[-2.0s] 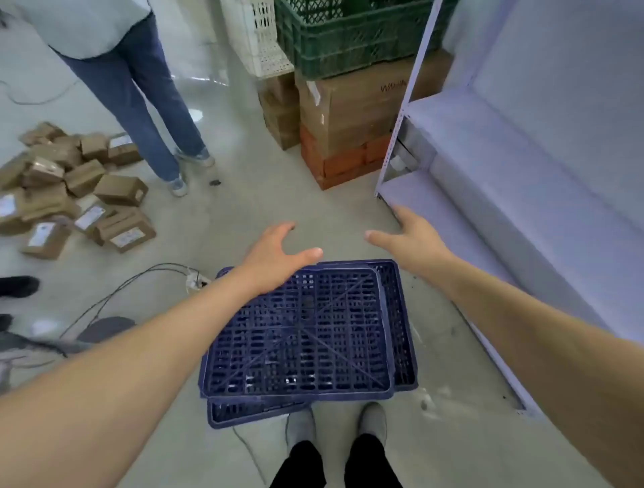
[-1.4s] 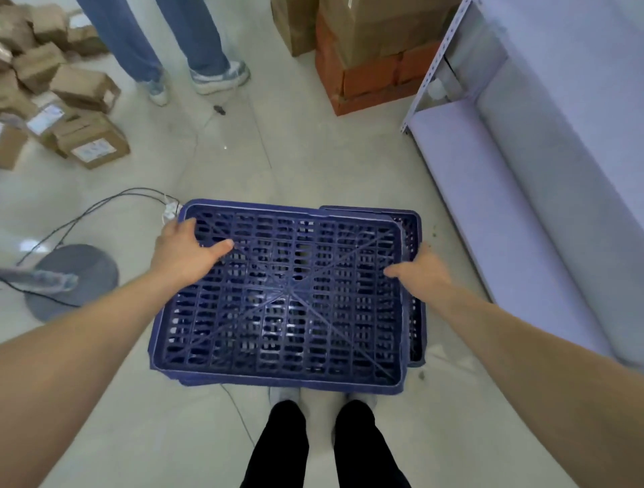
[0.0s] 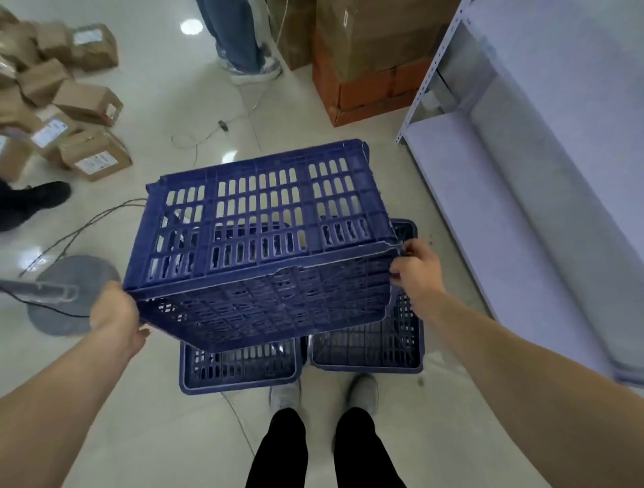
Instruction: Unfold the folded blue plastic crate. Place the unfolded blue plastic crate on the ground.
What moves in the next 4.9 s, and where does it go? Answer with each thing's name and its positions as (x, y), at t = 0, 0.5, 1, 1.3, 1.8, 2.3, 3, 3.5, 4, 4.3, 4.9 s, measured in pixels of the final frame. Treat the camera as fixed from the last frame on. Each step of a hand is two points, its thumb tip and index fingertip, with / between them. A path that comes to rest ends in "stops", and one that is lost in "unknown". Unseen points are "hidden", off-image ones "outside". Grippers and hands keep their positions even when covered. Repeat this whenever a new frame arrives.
blue plastic crate: (264, 250) (272, 278) (283, 278) (285, 279) (279, 265) (279, 282) (286, 309) (296, 315) (345, 348) (395, 398) outside
left hand: (119, 288)/(135, 287) (157, 296)/(172, 317) (164, 244)/(174, 270) (158, 226)/(181, 248) (109, 232)/(164, 241) (102, 261)/(155, 277) (178, 299)/(187, 321) (176, 284)/(185, 303) (176, 276)/(201, 298) (240, 274)/(257, 300) (519, 418)/(470, 410)
right hand: (393, 274)/(401, 267) (416, 240)/(391, 275) (390, 212)/(392, 237) (396, 210)/(391, 229) (430, 194)/(407, 215) (421, 221)/(400, 250) (381, 266)/(378, 288) (402, 260)/(392, 277) (511, 294)/(484, 312) (626, 395)/(580, 409) outside

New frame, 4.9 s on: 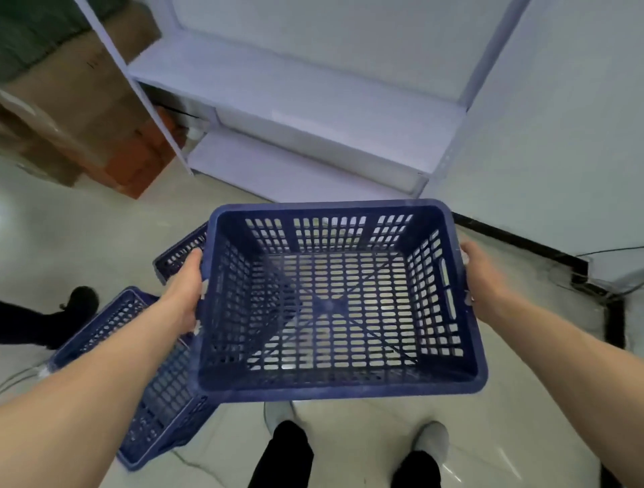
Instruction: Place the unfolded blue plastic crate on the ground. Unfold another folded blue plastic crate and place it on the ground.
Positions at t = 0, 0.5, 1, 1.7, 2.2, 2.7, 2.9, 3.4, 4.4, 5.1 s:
blue plastic crate: (335, 302) (420, 326) (436, 342) (439, 340) (437, 323) stops
left hand: (198, 244)/(214, 267) (388, 245)/(376, 272) (434, 258)/(427, 277) (442, 268)/(438, 279) (428, 265)/(414, 269) (346, 232)/(336, 242) (298, 223)/(291, 236) (148, 290)/(169, 291) outside (39, 413)/(65, 413)
right hand: (461, 239)/(440, 266) (629, 314)/(599, 325) (576, 358)/(563, 362) (541, 363)/(534, 368) (535, 325)/(528, 337) (514, 255)/(501, 271) (480, 228)/(473, 242) (379, 194)/(386, 195) (93, 288)/(137, 290) (142, 325)/(165, 313)

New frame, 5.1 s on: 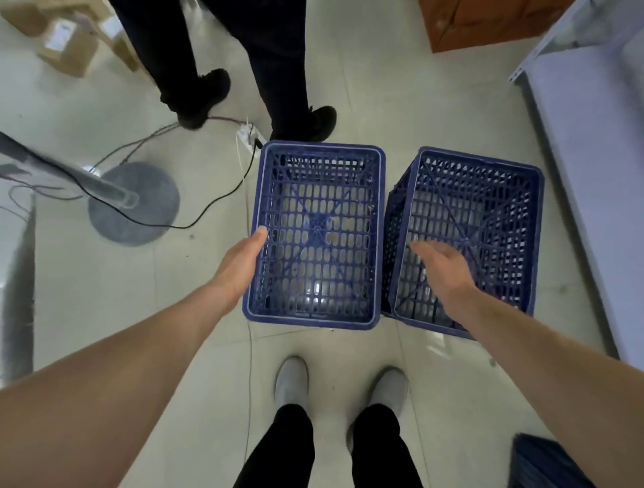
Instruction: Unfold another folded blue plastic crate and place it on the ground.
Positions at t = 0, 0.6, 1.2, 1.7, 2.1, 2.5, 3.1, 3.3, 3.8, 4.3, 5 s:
blue plastic crate: (317, 234) (316, 234) (296, 283) (291, 259) (295, 227) (297, 235) (294, 260) (293, 268) (292, 301) (290, 323) (291, 408)
left hand: (263, 222)/(267, 234) (269, 249)/(252, 252) (241, 256)/(225, 263) (200, 224)/(225, 246) (182, 208)/(216, 233) (178, 202)/(203, 245) (201, 281)/(212, 283) (198, 311)/(209, 312) (195, 340)/(201, 333) (211, 276)/(208, 264) outside
right hand: (412, 237)/(426, 239) (349, 237)/(379, 236) (336, 248)/(367, 244) (359, 205)/(358, 224) (384, 189)/(362, 210) (393, 213)/(378, 239) (388, 269)/(386, 278) (392, 292)/(390, 295) (373, 368)/(383, 369) (358, 401)/(373, 377) (343, 405)/(384, 402)

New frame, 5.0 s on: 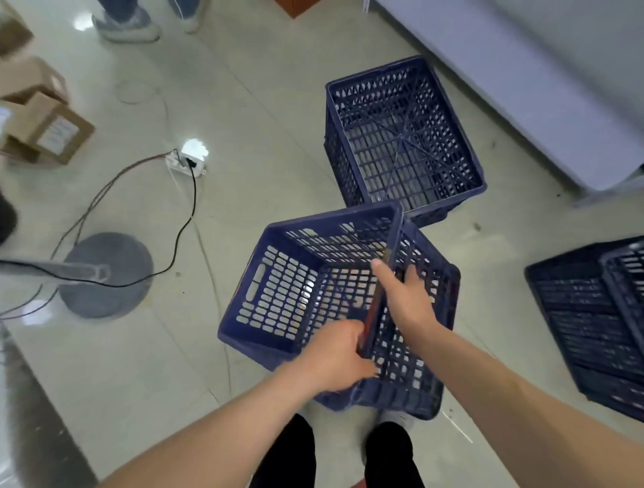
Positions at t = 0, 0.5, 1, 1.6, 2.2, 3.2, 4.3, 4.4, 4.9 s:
blue plastic crate: (340, 307) (366, 315) (378, 311) (382, 325) (546, 336) outside outside outside outside
left hand: (372, 364)/(362, 355) (292, 327)/(278, 321) (302, 323)/(289, 320) (291, 317)/(282, 309) (365, 275)/(366, 264) outside outside outside outside
right hand: (372, 257)/(404, 259) (448, 309)/(448, 283) (467, 305)/(468, 294) (480, 297)/(474, 310) outside outside outside outside outside

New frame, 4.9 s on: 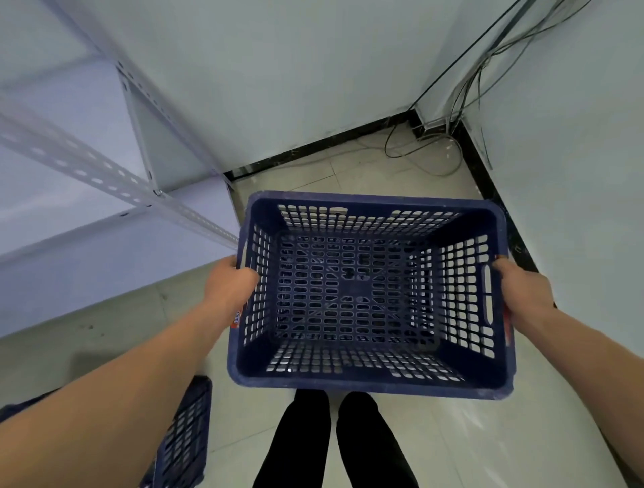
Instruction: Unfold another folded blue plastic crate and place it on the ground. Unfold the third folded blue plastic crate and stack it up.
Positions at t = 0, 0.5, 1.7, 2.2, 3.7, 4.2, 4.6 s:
blue plastic crate: (370, 295) (372, 292) (245, 348) stops
blue plastic crate: (166, 438) (166, 438) (166, 438) (166, 438) (105, 440) (61, 473) outside
left hand: (252, 282)/(258, 270) (252, 283)/(259, 273) (219, 324)/(205, 291) (74, 443)/(71, 400) outside outside outside
right hand: (490, 260)/(489, 280) (487, 262)/(491, 274) (455, 241)/(456, 235) (325, 265)/(343, 230) (64, 443)/(76, 399) (5, 460)/(19, 460) outside

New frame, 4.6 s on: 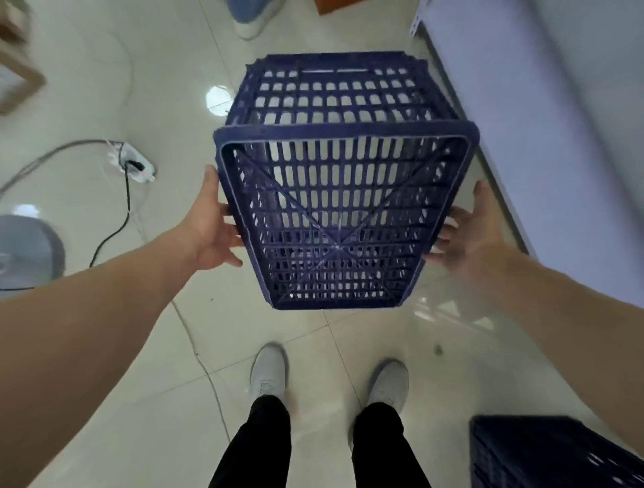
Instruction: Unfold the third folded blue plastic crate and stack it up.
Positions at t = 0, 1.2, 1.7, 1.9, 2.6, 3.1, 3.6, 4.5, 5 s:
blue plastic crate: (344, 183) (351, 252) (350, 281) (346, 279) (329, 261) (364, 264) (361, 256) (379, 290) outside
left hand: (209, 164)/(245, 210) (255, 259)/(281, 276) (265, 263)/(261, 274) (259, 247)/(259, 250) (282, 318)/(261, 303) (290, 373)/(281, 353) (273, 248)/(262, 233) (216, 231)/(229, 246) unknown
right hand: (478, 178)/(432, 207) (463, 299)/(449, 308) (460, 291)/(431, 300) (431, 237)/(423, 254) (445, 233)/(426, 249) (440, 302)/(450, 276) (449, 294)/(456, 269) (562, 303)/(547, 307) unknown

